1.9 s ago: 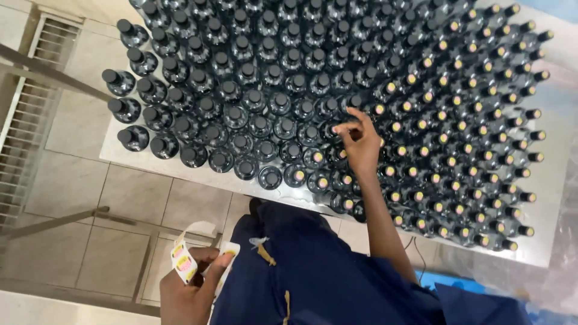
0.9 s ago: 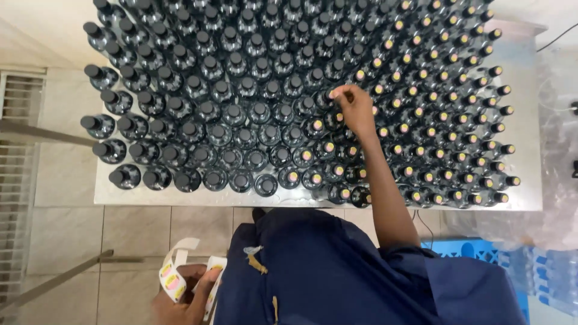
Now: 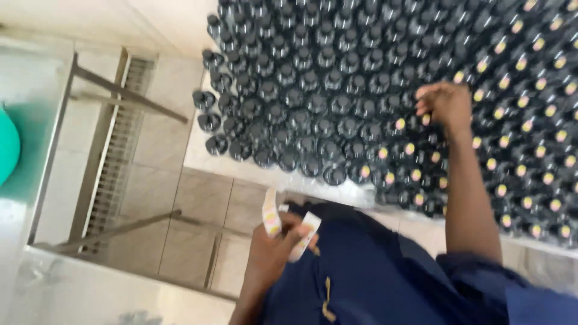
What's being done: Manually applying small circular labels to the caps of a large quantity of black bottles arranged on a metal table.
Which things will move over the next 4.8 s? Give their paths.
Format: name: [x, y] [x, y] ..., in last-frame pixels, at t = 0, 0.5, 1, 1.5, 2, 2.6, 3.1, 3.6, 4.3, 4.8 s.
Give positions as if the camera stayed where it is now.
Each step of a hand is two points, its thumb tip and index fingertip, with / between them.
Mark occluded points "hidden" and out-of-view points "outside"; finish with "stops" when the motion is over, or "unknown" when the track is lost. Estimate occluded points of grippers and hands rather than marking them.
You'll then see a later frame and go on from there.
white backing strip of round labels: [273, 219] [332, 210] [376, 235] [362, 242] [396, 238] [393, 215] [389, 207] [412, 202] [458, 208] [467, 204]
round yellow and pink sticker: hidden hidden hidden hidden [452, 236] [469, 195] [446, 182] [468, 179] [574, 182] [561, 173]
round yellow and pink sticker: hidden hidden hidden hidden hidden hidden [435, 210] [461, 202] [539, 207] [532, 205]
left hand: [307, 225]/[306, 231] [383, 224]/[365, 224] [428, 259]/[409, 226] [414, 246]/[401, 243] [447, 246]/[432, 220] [435, 225]/[413, 230] [436, 220]/[413, 208] [446, 214]/[444, 215] [492, 233]/[468, 235] [509, 226]/[494, 189]
right hand: [426, 87]/[419, 90] [402, 233]/[398, 211] [439, 248]/[434, 239] [447, 250]/[444, 243] [461, 241]/[464, 216] [464, 229]/[492, 190] [445, 215]/[464, 171] [466, 210]/[489, 170] [524, 228]/[577, 198] [524, 218]/[565, 190]

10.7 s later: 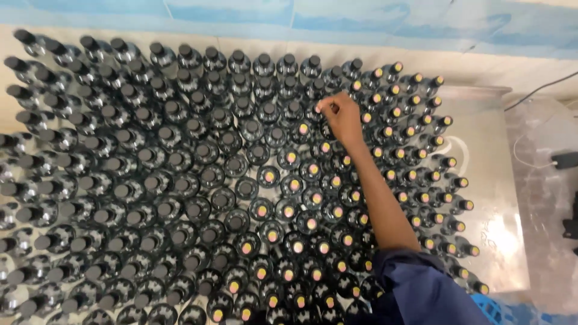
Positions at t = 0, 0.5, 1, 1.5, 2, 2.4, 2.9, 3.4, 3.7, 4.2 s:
right hand: [323, 100]/[321, 103] [320, 97]/[319, 99] [279, 284]/[276, 274] outside outside outside outside outside outside outside

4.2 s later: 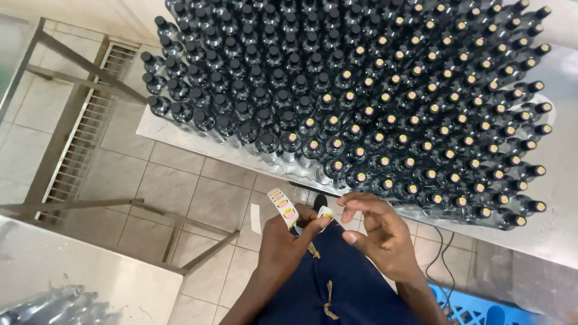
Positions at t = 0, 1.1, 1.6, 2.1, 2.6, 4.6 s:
white backing strip of round labels: [287, 211] [278, 236] [278, 232] [281, 227] [273, 219] hidden
left hand: [325, 220]/[318, 220] [317, 245]/[321, 236] [317, 245]/[308, 245] [323, 244]/[318, 217] [305, 222]/[299, 222] unknown
right hand: [347, 233]/[350, 207] [331, 241]/[346, 208] [336, 250]/[357, 226] [333, 245]/[350, 225] [328, 236]/[336, 206] outside

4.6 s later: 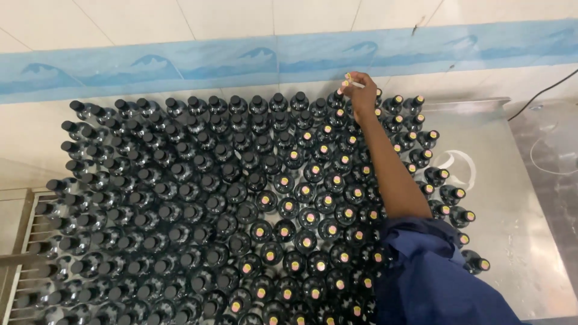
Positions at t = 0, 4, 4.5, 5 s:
right hand: [343, 86]/[351, 74] [302, 89]/[301, 91] [300, 88]/[300, 90] outside

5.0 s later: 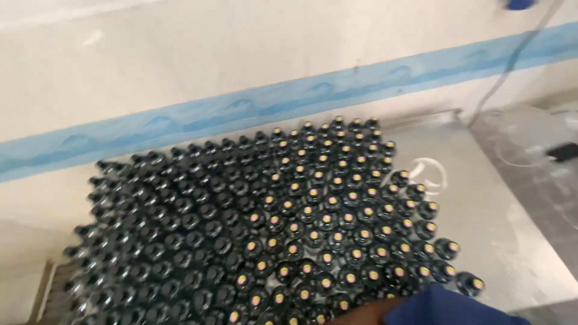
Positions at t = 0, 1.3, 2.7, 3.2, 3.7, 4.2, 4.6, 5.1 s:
left hand: [216, 316]/[232, 300] outside outside outside outside outside outside outside
right hand: outside/[237, 322] outside outside outside outside outside outside outside

